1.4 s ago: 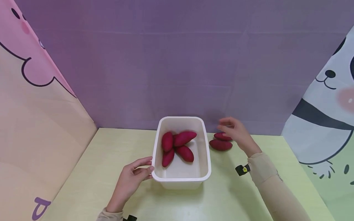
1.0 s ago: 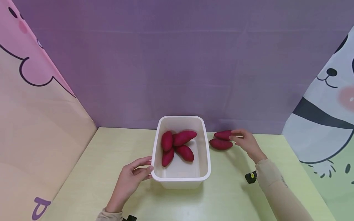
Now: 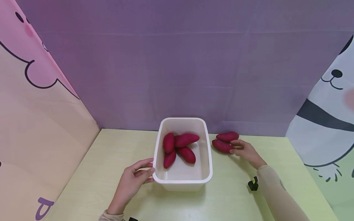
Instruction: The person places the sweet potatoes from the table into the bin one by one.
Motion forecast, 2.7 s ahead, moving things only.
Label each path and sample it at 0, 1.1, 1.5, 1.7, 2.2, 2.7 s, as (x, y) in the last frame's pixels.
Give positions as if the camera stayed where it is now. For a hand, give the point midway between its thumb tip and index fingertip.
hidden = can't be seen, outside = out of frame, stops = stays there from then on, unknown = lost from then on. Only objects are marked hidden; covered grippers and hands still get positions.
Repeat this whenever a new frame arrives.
purple-red sweet potato: (223, 147) (223, 147) (223, 139) (221, 133) (210, 120) (187, 115)
right hand: (224, 145) (225, 146) (225, 138) (224, 132) (214, 119) (192, 114)

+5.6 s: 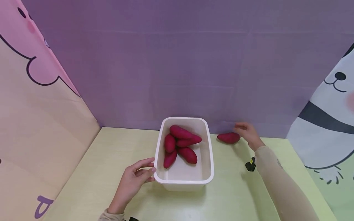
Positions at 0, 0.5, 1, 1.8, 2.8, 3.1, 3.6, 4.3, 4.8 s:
purple-red sweet potato: (228, 138) (228, 138) (228, 139) (226, 139) (226, 137) (225, 131) (218, 122) (190, 119) (175, 129)
right hand: (228, 126) (229, 132) (229, 136) (229, 137) (226, 136) (226, 130) (218, 121) (191, 118) (174, 126)

